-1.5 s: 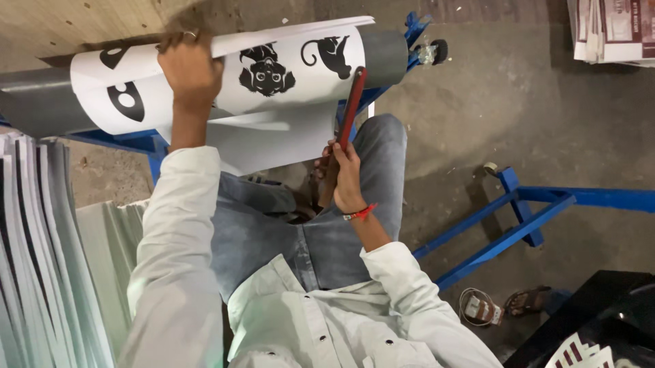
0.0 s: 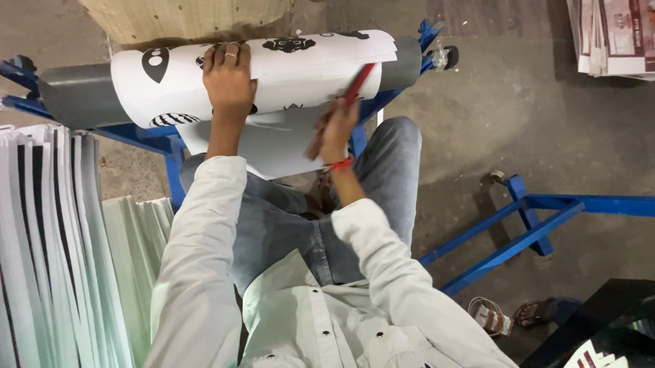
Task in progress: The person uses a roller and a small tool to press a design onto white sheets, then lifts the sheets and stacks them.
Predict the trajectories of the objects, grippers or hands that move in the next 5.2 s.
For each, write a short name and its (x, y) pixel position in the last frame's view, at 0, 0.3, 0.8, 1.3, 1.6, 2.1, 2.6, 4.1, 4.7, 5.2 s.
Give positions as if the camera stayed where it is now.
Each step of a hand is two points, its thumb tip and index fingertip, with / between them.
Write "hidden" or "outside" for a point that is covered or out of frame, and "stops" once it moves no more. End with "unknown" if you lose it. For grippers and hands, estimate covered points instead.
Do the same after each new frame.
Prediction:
red blade tool with wooden handle: (340, 109) (269, 138) (169, 125) (242, 108) (387, 90) (400, 87) (389, 75) (433, 76) (337, 90) (351, 107)
left hand: (248, 75)/(243, 46) (249, 70)/(244, 52) (244, 66)/(243, 62) (251, 67)/(242, 59) (245, 61)/(239, 55) (249, 58)/(243, 52) (251, 58)/(246, 55) (238, 68)/(240, 57) (247, 70)/(243, 61) (260, 65)/(243, 58)
right hand: (339, 96)/(338, 95) (264, 148)/(260, 142) (191, 138)/(175, 120) (264, 137)/(248, 114) (385, 103)/(377, 85) (400, 94)/(400, 97) (398, 76)/(401, 83) (439, 79)/(448, 80) (340, 91)/(353, 90) (216, 150)/(216, 142)

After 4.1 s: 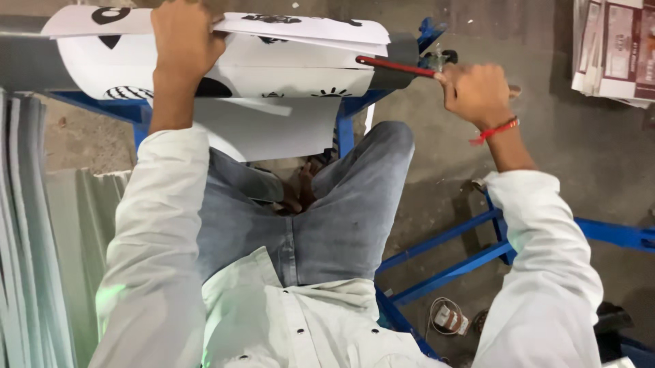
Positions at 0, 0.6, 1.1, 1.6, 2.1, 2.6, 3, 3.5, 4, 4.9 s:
red blade tool with wooden handle: (435, 75) (325, 75) (339, 96) (352, 116) (336, 149) (348, 132) (364, 111) (316, 109) (312, 99) (338, 126)
bunch of white sheets printed with black pictures: (225, 66) (230, 67) (235, 58) (242, 52) (238, 53) (246, 53) (256, 65) (261, 60) (257, 49) (250, 52)
left hand: (214, 34)/(217, 20) (224, 37)/(219, 26) (240, 33)/(220, 22) (251, 64)/(224, 22) outside (232, 0)/outside (245, 36)/(241, 19) (250, 41)/(251, 15) (248, 32)/(238, 4) (239, 9)/outside
right hand: (441, 78)/(450, 81) (329, 77)/(344, 78) (179, 126)/(181, 117) (357, 114)/(353, 138) (338, 148)/(328, 149) (345, 132)/(338, 130) (363, 108)/(358, 105) (317, 92)/(310, 94) (308, 89)/(299, 95) (335, 122)/(329, 117)

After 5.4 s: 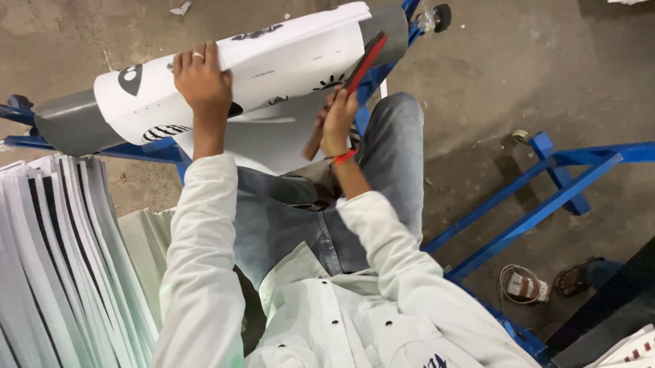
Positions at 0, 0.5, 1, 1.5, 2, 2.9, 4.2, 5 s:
red blade tool with wooden handle: (345, 94) (355, 75) (292, 123) (318, 134) (330, 125) (279, 126) (330, 124) (330, 93)
left hand: (220, 69)/(211, 44) (223, 71)/(215, 44) (230, 73)/(209, 61) (195, 17)/(182, 23) (209, 51)/(206, 44) (218, 68)/(214, 47) (210, 62)/(203, 46) (211, 63)/(202, 45)
right hand: (343, 90)/(334, 90) (354, 71)/(344, 70) (280, 106)/(276, 115) (313, 128)/(305, 131) (327, 126)/(319, 127) (270, 115)/(265, 118) (327, 121)/(321, 129) (328, 82)/(319, 90)

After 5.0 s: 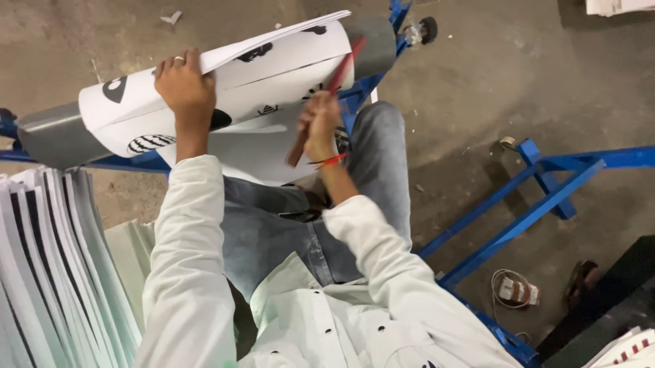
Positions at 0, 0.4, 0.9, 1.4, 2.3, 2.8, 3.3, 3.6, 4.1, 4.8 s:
red blade tool with wooden handle: (323, 100) (290, 125) (310, 135) (324, 112) (298, 120) (328, 130) (347, 106) (316, 105) (303, 102) (323, 132)
bunch of white sheets printed with black pictures: (223, 90) (223, 79) (230, 68) (221, 87) (215, 82) (225, 85) (224, 79) (226, 77) (227, 78) (229, 84)
left hand: (205, 70)/(196, 51) (217, 84)/(196, 54) (204, 23)/(191, 20) (201, 64)/(195, 48) (198, 43)/(187, 28) (198, 65)/(191, 42) (205, 56)/(199, 44) (213, 71)/(201, 44) (201, 65)/(195, 42) (209, 56)/(202, 39)
right hand: (322, 90)/(313, 98) (283, 106)/(280, 117) (307, 123)/(301, 133) (323, 105)/(316, 114) (297, 107)/(295, 119) (323, 121)/(318, 131) (344, 99)/(339, 109) (317, 86)/(309, 93) (299, 93)/(299, 106) (320, 128)/(315, 137)

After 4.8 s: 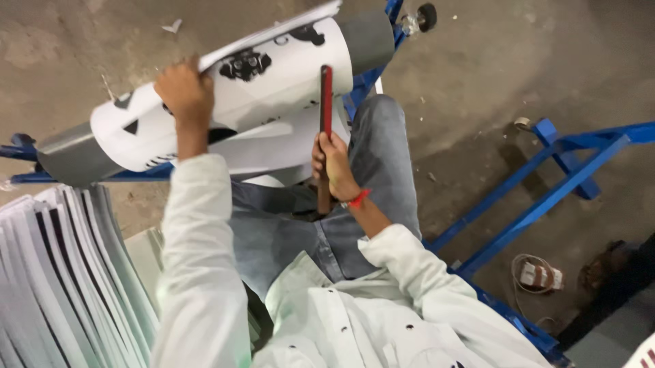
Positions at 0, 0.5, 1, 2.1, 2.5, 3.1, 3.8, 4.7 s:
red blade tool with wooden handle: (325, 138) (261, 156) (305, 177) (323, 147) (341, 94) (302, 147) (326, 134) (300, 162)
bunch of white sheets printed with black pictures: (227, 97) (227, 89) (217, 109) (220, 102) (218, 101) (224, 102) (219, 97) (208, 100)
left hand: (204, 72)/(196, 55) (214, 69)/(204, 63) (243, 169)/(195, 128) (188, 80)/(178, 67) (195, 89)/(185, 72) (210, 113)/(189, 91) (192, 78)/(186, 61) (201, 132)/(189, 106)
right hand: (322, 134)/(318, 143) (256, 137)/(253, 150) (289, 154)/(293, 167) (319, 140)/(316, 152) (335, 87)/(328, 97) (285, 123)/(288, 137) (321, 127)/(316, 138) (285, 132)/(287, 143)

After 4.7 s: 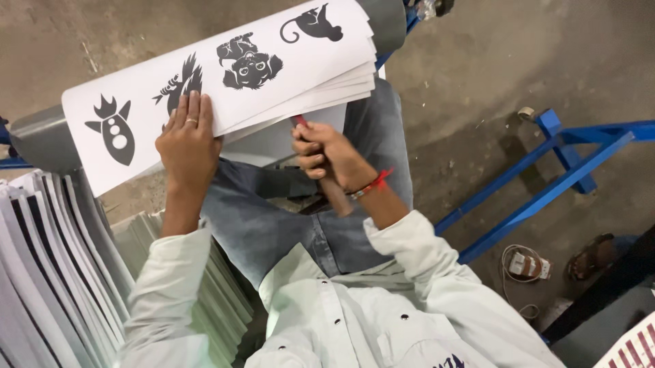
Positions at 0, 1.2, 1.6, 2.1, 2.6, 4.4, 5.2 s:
red blade tool with wooden handle: (315, 156) (347, 237) stops
bunch of white sheets printed with black pictures: (220, 87) (232, 119) (243, 129) (210, 122) (205, 135) (264, 161) (246, 168)
left hand: (212, 121)/(201, 93) (263, 219)/(259, 193) (160, 190)/(134, 194) (117, 266)/(159, 220) (224, 254)/(194, 233) (129, 255)/(131, 243) (84, 265)/(71, 247)
right hand: (301, 124)/(302, 137) (358, 83)/(352, 81) (373, 129)/(363, 118) (349, 132)/(338, 119) (314, 188)/(312, 175) (412, 97)/(429, 86) (400, 62)/(414, 60)

